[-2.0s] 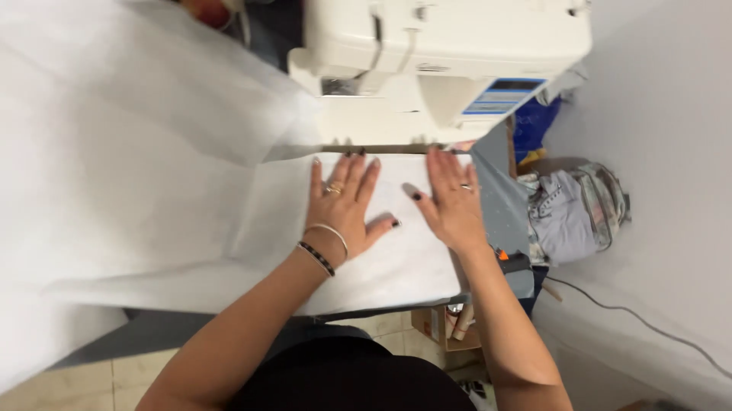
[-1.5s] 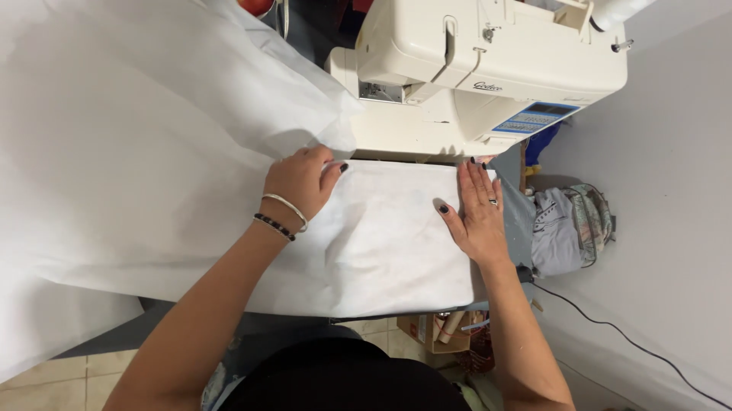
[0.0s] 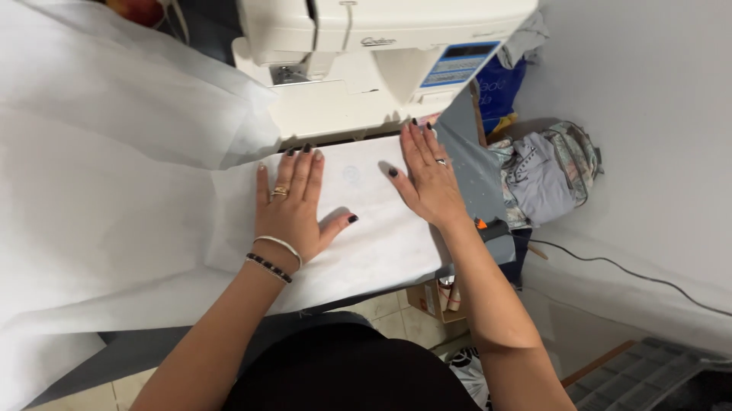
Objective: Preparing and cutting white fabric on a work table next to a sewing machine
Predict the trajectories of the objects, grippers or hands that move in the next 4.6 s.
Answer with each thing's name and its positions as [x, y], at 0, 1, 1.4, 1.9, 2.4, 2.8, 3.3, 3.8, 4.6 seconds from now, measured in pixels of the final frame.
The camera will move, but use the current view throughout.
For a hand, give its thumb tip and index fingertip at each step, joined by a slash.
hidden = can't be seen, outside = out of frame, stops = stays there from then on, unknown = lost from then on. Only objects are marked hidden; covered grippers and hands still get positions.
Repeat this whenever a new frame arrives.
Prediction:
large white fabric sheet: [189, 211] [241, 217] [241, 217] [241, 217] [241, 217] [241, 217] [195, 244] [174, 225] [156, 220]
left hand: [349, 219]/[317, 158] [411, 256]/[407, 185] [414, 260]/[408, 185] [417, 263]/[410, 184] [385, 274]/[403, 239] [327, 310]/[335, 264] [291, 320]/[298, 274] [295, 310]/[294, 261] [238, 182]/[228, 176]
right hand: [388, 175]/[403, 130] [424, 183]/[447, 150] [450, 277]/[472, 243] [470, 265]/[480, 253] [441, 279]/[441, 254] [435, 269]/[433, 252] [431, 278]/[429, 253] [293, 231]/[296, 176] [311, 206]/[321, 147]

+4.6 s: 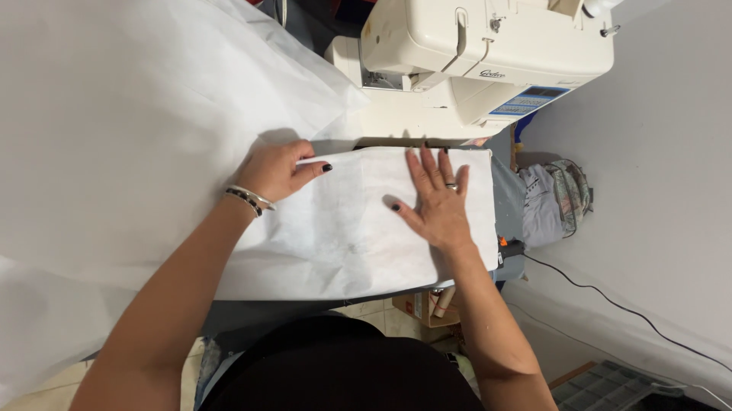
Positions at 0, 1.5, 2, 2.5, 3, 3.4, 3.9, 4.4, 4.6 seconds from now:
large white fabric sheet: [246, 194] [284, 203] [315, 220] [293, 225] [345, 233] [380, 235] [329, 218] [281, 207] [281, 207]
left hand: [324, 169]/[310, 162] [399, 241]/[393, 186] [383, 289]/[381, 256] [322, 308]/[328, 302] [429, 274]/[437, 234] [441, 286]/[447, 239] [442, 290]/[449, 243] [451, 283]/[456, 242] [480, 266]/[486, 223]
right hand: [388, 202]/[406, 150] [439, 189]/[459, 145] [406, 283]/[423, 218] [405, 291]/[419, 222] [410, 283]/[431, 218] [460, 287]/[486, 245] [500, 282]/[511, 263] [492, 211]/[488, 193] [480, 204]/[479, 194]

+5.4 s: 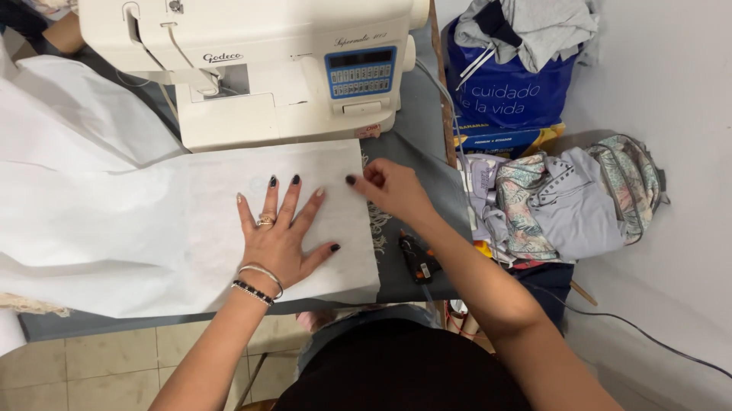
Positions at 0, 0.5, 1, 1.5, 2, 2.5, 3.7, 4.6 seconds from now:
large white fabric sheet: [149, 217] [149, 217] [149, 217] [149, 217] [149, 217] [142, 221] [127, 210] [157, 222]
metal scissors: [382, 182] [382, 182] [385, 178] [409, 169] [435, 160] [392, 188] [372, 208] [389, 272]
left hand: [334, 246]/[322, 193] [340, 243]/[324, 191] [338, 242]/[327, 190] [385, 246]/[393, 213] [381, 248]/[369, 225] [322, 236]/[312, 225] [220, 259]/[204, 208] [228, 279]/[205, 209]
right hand: [355, 178]/[367, 180] [373, 189]/[371, 200] [397, 187]/[392, 165] [386, 196]/[380, 159] [457, 185]/[461, 164] [364, 191]/[364, 184] [347, 196]/[352, 206] [366, 276]/[377, 276]

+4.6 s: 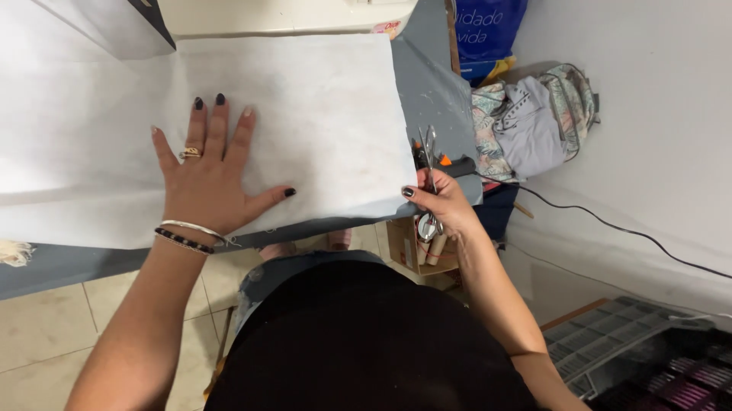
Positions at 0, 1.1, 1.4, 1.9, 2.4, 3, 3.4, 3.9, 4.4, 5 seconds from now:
large white fabric sheet: [160, 137] [215, 164] stops
metal scissors: [429, 183] [317, 157] [318, 158] [372, 186] [381, 191] [361, 146] [385, 151] [429, 150] [493, 316] [500, 195]
left hand: [288, 191]/[248, 110] [280, 197]/[238, 117] [269, 225]/[273, 186] [270, 224]/[279, 191] [370, 217]/[361, 189] [354, 205]/[352, 208] [335, 184]/[349, 177] [357, 202]/[359, 174] [359, 185]/[367, 177] [396, 185]/[399, 171]
right hand: [408, 188]/[419, 187] [343, 182]/[333, 144] [318, 180]/[321, 144] [375, 205]/[368, 170] [390, 207]/[381, 171] [372, 147]/[371, 145] [423, 156]/[409, 133] [427, 146]/[420, 146] [479, 388]/[470, 386] [498, 224]/[497, 196]

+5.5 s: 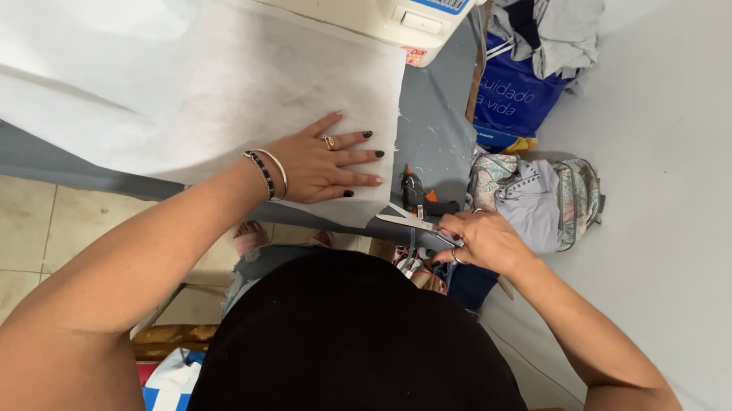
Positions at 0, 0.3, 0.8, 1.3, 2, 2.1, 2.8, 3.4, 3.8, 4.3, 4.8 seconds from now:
metal scissors: [430, 227] [429, 222] [426, 218] [428, 216] [414, 214] [415, 214] [393, 211] [374, 210] [362, 210] [362, 209] [345, 212]
left hand: [351, 190]/[380, 180] [350, 190]/[381, 180] [348, 185]/[378, 178] [348, 185]/[378, 176] [348, 185]/[377, 177] [348, 185]/[377, 176] [347, 184]/[377, 176] [346, 184]/[375, 175] [345, 183]/[375, 173] [314, 161]/[329, 161] [271, 158]/[310, 152]
right hand: [437, 263]/[447, 234] [438, 253]/[449, 227] [438, 248]/[449, 223] [441, 245]/[449, 221] [428, 242]/[439, 219] [429, 241]/[438, 218] [407, 239]/[416, 215] [388, 237]/[401, 214] [375, 246]/[390, 217] [371, 235]/[394, 214] [358, 249]/[381, 222]

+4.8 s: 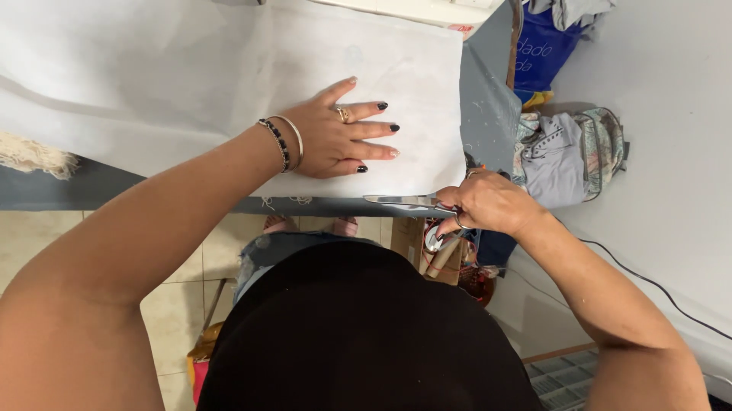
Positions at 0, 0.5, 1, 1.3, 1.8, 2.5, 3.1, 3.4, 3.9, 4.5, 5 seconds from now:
metal scissors: [423, 203] [423, 201] [414, 203] [410, 204] [396, 206] [395, 210] [377, 206] [372, 205] [359, 203] [348, 205] [328, 206]
left hand: [363, 166]/[397, 155] [360, 169]/[395, 153] [358, 179]/[394, 153] [357, 177]/[394, 153] [358, 172]/[392, 154] [337, 169]/[355, 154] [325, 170]/[356, 156] [323, 171]/[351, 156] [320, 169]/[349, 157] [319, 169]/[349, 157] [320, 163]/[342, 153]
right hand: [441, 236]/[460, 208] [440, 230]/[460, 208] [430, 239]/[453, 210] [428, 235]/[451, 209] [414, 233]/[438, 207] [415, 250]/[429, 219] [396, 235]/[416, 220] [392, 241]/[412, 218] [379, 231]/[397, 214] [361, 228]/[376, 212] [338, 237]/[362, 222]

